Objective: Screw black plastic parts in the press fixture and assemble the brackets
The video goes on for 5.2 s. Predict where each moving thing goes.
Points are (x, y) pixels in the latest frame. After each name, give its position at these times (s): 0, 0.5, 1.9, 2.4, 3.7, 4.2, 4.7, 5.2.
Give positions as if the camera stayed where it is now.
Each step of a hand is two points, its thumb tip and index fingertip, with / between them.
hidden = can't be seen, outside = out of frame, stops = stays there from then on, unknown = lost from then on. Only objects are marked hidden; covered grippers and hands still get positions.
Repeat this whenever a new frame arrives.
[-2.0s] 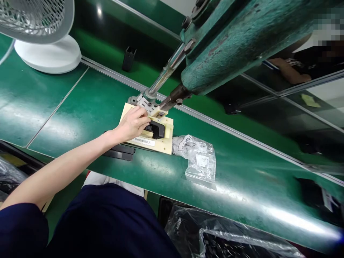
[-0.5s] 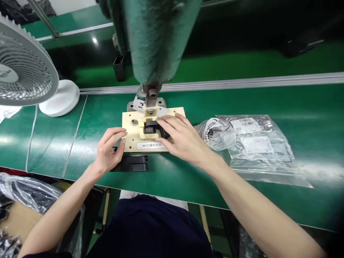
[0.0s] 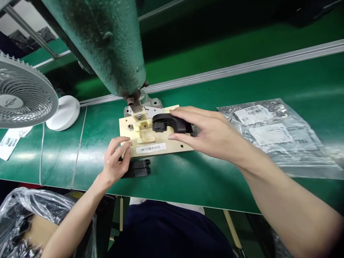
black plastic clamp with knob: (171, 123) (206, 136) (152, 131) (147, 135) stops
small metal screw: hidden hidden hidden hidden hidden (138, 201) (134, 204) (135, 209)
left hand: (127, 147)/(134, 143) (166, 138)/(155, 135) (133, 191)/(138, 192) (135, 188)/(137, 188) (131, 201)/(133, 198) (137, 197)/(135, 198) (132, 208)/(132, 218) (135, 210)/(133, 215)
right hand: (169, 133)/(165, 114) (202, 145)/(221, 122) (151, 141)/(147, 125) (153, 144)/(143, 125) (131, 198)/(136, 204) (140, 194)/(139, 202) (139, 206)/(136, 210) (137, 208)/(134, 210)

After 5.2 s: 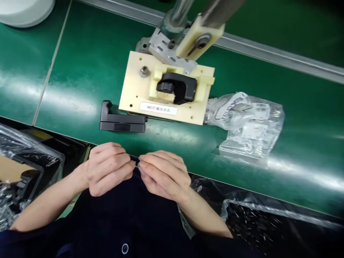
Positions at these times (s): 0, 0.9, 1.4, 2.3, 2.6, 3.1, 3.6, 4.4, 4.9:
small metal screw: (137, 164) (179, 62) (183, 62) (184, 60) (186, 60) (185, 61) (183, 63) (184, 61) (182, 60)
left hand: (133, 164)/(132, 168) (162, 61)/(183, 48) (182, 63)/(194, 50) (177, 62)/(200, 46) (180, 63)/(199, 50) (188, 61)/(190, 47) (191, 56)/(188, 44) (188, 57)/(189, 45) (190, 52)/(185, 41)
right hand: (140, 164)/(139, 167) (187, 56)/(178, 69) (194, 55)/(180, 64) (190, 58)/(185, 69) (192, 57)/(186, 72) (193, 54)/(186, 71) (192, 56)/(184, 69) (192, 55)/(186, 69) (190, 54)/(185, 65)

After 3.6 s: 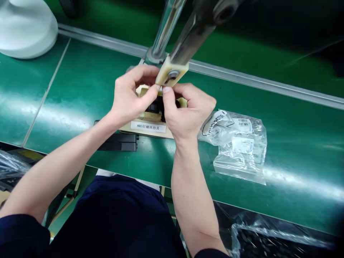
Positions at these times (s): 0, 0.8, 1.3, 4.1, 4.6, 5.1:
black plastic clamp with knob: (157, 105) (157, 105) (157, 105) (157, 105) (164, 101) (132, 162)
left hand: (165, 84)/(162, 74) (163, 84)/(163, 75) (164, 80)/(161, 72) (83, 123)/(84, 111) (82, 140)/(81, 127) (113, 175)/(112, 147)

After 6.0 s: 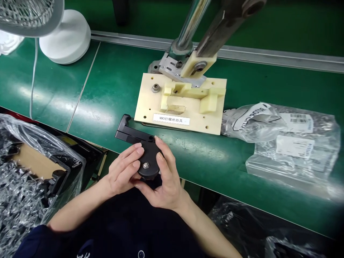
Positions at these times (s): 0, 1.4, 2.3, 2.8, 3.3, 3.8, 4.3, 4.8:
black plastic clamp with knob: (149, 161) (196, 163) (164, 177) (155, 173) (150, 182) (139, 179) (143, 183) (147, 181)
black L-shaped plastic bracket: (132, 133) (142, 157) (136, 191) (131, 183) (117, 185) (117, 182) (122, 178) (122, 182)
left hand: (143, 173)/(145, 166) (133, 152)/(144, 160) (110, 185)/(129, 185) (108, 165)/(130, 165) (113, 159)/(124, 170) (122, 165)/(126, 173) (133, 184)/(126, 172) (127, 173)/(129, 174)
right hand: (136, 178)/(159, 155) (233, 160)/(186, 142) (181, 160)/(153, 162) (171, 159)/(147, 161) (158, 177)/(151, 161) (148, 192)/(134, 184) (145, 188)/(138, 175) (152, 184)/(148, 182)

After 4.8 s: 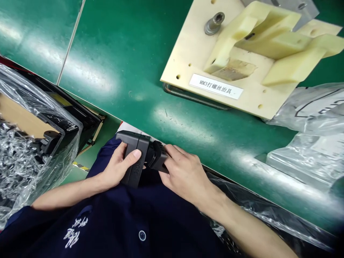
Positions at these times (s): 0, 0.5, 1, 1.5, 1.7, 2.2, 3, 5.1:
black plastic clamp with knob: (157, 157) (148, 157) (143, 171) (140, 167) (157, 154) (133, 130) (208, 136) hidden
black L-shaped plastic bracket: (134, 158) (134, 168) (132, 161) (125, 149) (131, 160) (148, 139) (139, 125) hidden
left hand: (141, 148)/(139, 148) (138, 147)/(141, 154) (135, 150)/(134, 149) (123, 137)/(128, 142) (135, 144)/(139, 146) (133, 109)/(157, 126) (165, 153)/(161, 129) unknown
right hand: (164, 161)/(159, 158) (163, 153)/(161, 157) (155, 178)/(153, 182) (140, 168)/(146, 163) (145, 157)/(152, 135) (158, 168)/(177, 136) (176, 186)/(181, 133) unknown

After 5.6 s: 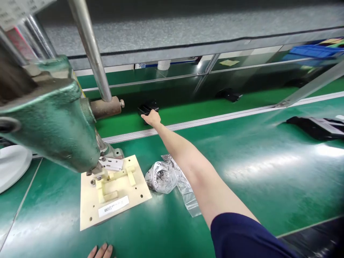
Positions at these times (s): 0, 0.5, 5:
black L-shaped plastic bracket: (144, 113) (168, 202) (121, 253)
right hand: (142, 113)/(146, 113) (167, 220)/(164, 191) outside

